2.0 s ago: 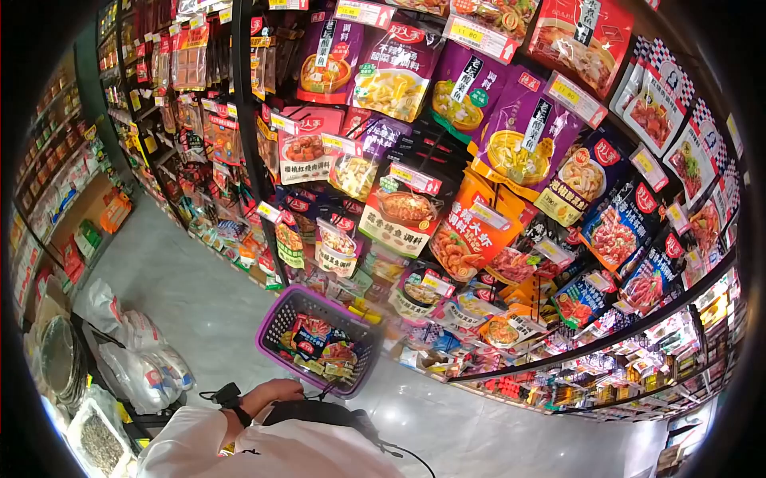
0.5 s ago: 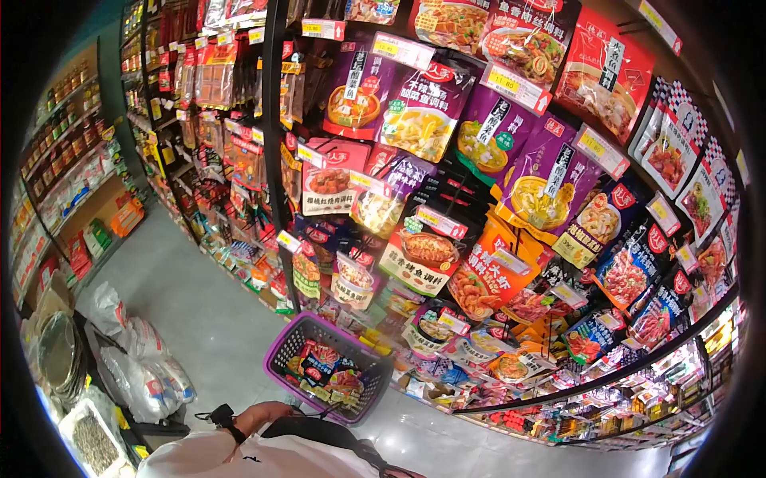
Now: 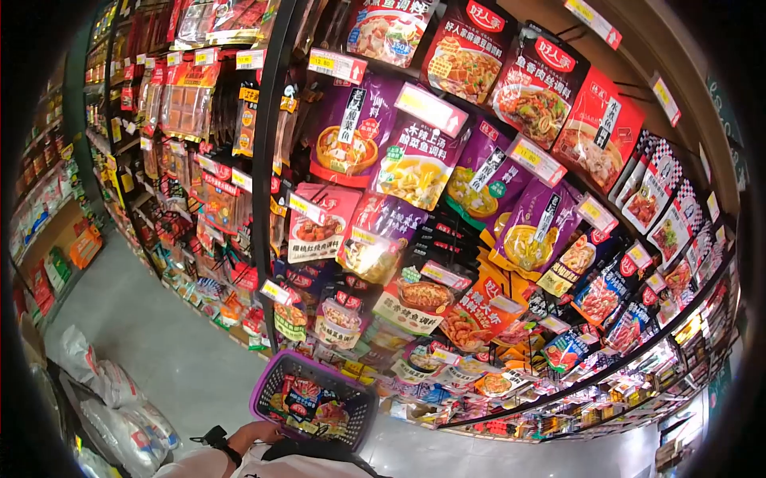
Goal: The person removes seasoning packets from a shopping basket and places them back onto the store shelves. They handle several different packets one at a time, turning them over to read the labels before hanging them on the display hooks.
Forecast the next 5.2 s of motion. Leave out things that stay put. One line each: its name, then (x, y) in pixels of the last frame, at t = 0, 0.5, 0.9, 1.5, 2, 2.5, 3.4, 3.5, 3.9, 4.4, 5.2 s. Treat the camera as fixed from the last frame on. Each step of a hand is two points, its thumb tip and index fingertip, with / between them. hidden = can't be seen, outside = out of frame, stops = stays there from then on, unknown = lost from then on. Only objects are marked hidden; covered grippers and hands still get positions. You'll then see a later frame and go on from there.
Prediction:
left hand: (285, 438)/(284, 436) (267, 420)/(268, 418) (265, 411)/(262, 409) (295, 404)/(297, 398) (409, 380)/(411, 375) (437, 329)/(417, 344) (293, 428)/(289, 430) (293, 418)/(291, 420) (301, 411)/(300, 413) (299, 406)/(297, 411) (306, 399)/(302, 402)

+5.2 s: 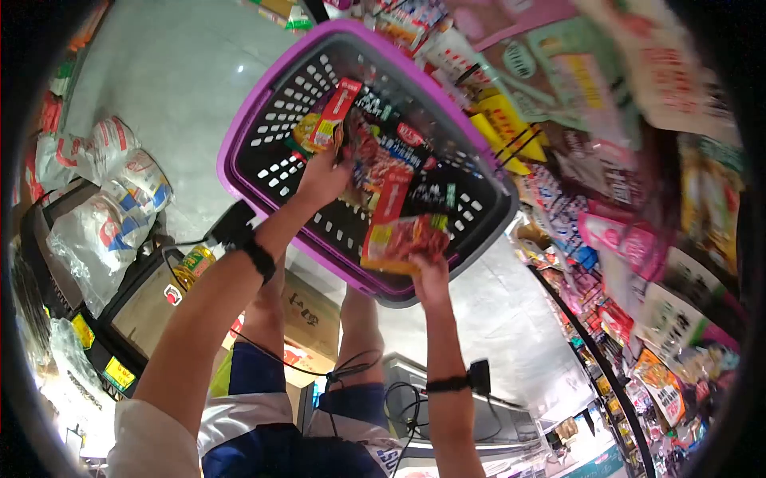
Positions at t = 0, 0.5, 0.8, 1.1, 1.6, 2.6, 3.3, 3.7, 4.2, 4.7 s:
black and blue spicy crayfish seasoning packet: (358, 155) (309, 450) hidden hidden hidden hidden hidden hidden hidden outside
red and black mala crayfish seasoning packet: (410, 222) outside hidden hidden hidden hidden hidden hidden hidden hidden
left hand: (351, 163)/(342, 162) (218, 441)/(257, 416) unknown
right hand: (411, 258)/(415, 239) outside unknown

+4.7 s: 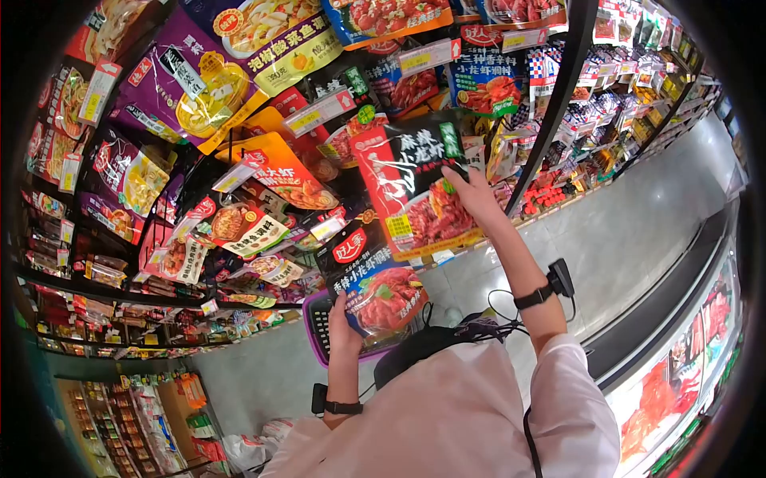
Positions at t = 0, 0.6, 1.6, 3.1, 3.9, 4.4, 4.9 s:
black and blue spicy crayfish seasoning packet: (372, 277) (340, 317) (311, 315) (301, 316) (309, 310) (399, 187) (432, 170)
red and black mala crayfish seasoning packet: (419, 186) (347, 174) (349, 165) (350, 151) (339, 112) stops
left hand: (343, 292)/(355, 288) (318, 336)/(326, 328) (292, 332)/(298, 327) (285, 331)/(289, 326) (289, 328)/(295, 324) (356, 214)/(374, 206) (395, 177)/(396, 160)
right hand: (447, 170)/(445, 174) (372, 150)/(374, 156) (369, 138)/(370, 140) (358, 125)/(360, 130) (377, 184)/(376, 176) (457, 241)/(443, 214) (461, 215)/(461, 199)

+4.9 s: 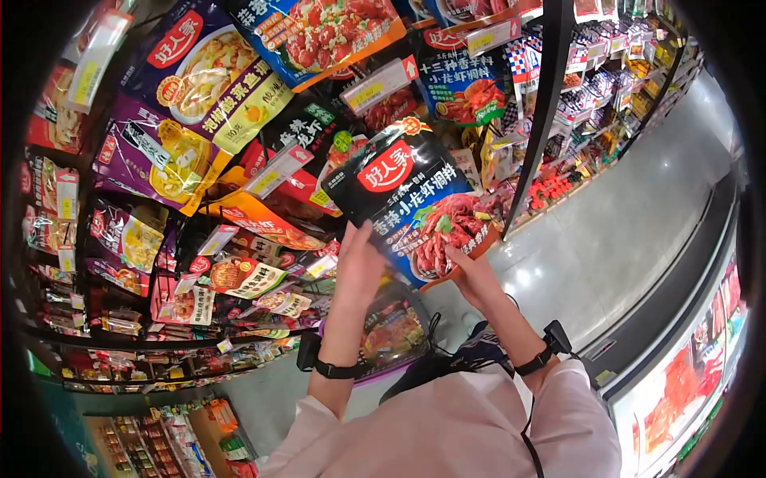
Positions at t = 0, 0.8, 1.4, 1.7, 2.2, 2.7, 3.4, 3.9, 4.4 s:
black and blue spicy crayfish seasoning packet: (413, 203) (435, 179) (452, 189) (441, 203) (464, 238) (474, 213) (438, 44) outside outside
left hand: (369, 224)/(370, 202) (352, 165)/(347, 149) (385, 166)/(376, 161) (377, 169)/(373, 165) (405, 217)/(401, 212) (367, 242)/(388, 225) (393, 97)/(401, 95) outside/(425, 4) outside
right hand: (448, 249)/(448, 228) (459, 227)/(458, 204) (461, 242)/(459, 215) (459, 250)/(456, 227) (495, 259)/(484, 249) (506, 257)/(488, 239) (545, 173)/(593, 135) unknown

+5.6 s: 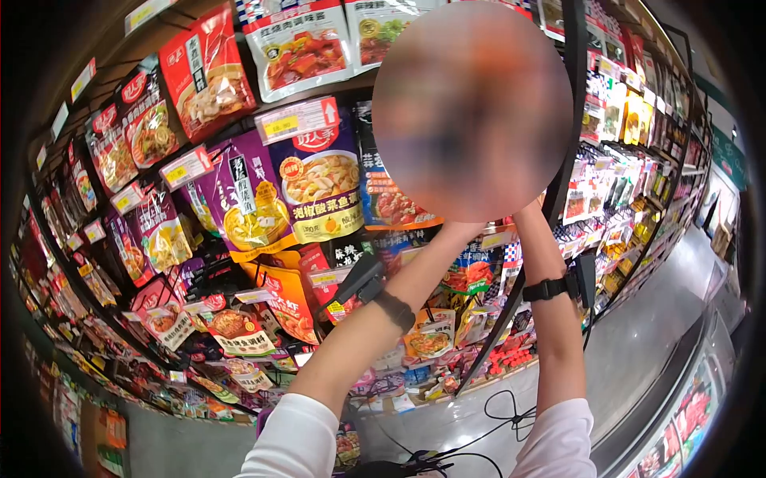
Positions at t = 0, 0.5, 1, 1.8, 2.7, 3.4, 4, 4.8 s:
red and black mala crayfish seasoning packet: (309, 442) (309, 442) (309, 442) (309, 442) (315, 439) (328, 446) (319, 445) (259, 459)
black and blue garlic crayfish seasoning packet: (338, 440) (338, 440) (338, 440) (338, 440) (327, 432) (338, 435) (321, 425) (226, 440)
left hand: (485, 192)/(475, 193) (369, 431)/(370, 432) outside (292, 439)/(289, 441) (311, 440)/(297, 442) (322, 446)/(323, 450) (306, 446)/(311, 444) (246, 460)/(249, 452)
right hand: (474, 136)/(493, 111) (344, 326)/(340, 317) (395, 453)/(392, 451) (339, 442)/(342, 442) (324, 433)/(327, 437) (334, 441)/(337, 444) (325, 440)/(326, 441) (232, 448)/(230, 438)

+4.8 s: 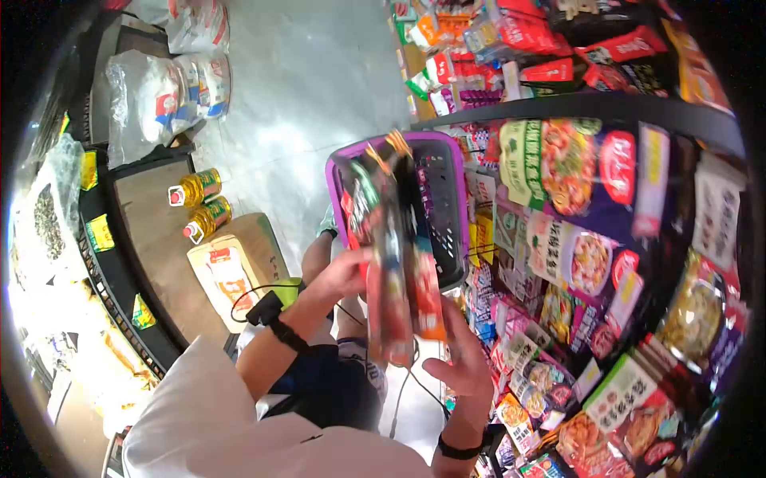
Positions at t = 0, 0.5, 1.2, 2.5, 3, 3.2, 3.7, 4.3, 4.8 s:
red and black mala crayfish seasoning packet: (377, 257) (456, 456) outside outside outside outside outside outside hidden
black and blue garlic crayfish seasoning packet: (416, 239) (504, 452) outside outside outside outside outside outside outside
left hand: (369, 254)/(390, 250) (455, 440)/(470, 430) outside outside outside outside outside outside unknown
right hand: (418, 358)/(435, 294) (485, 474)/(477, 465) outside outside outside outside outside outside outside

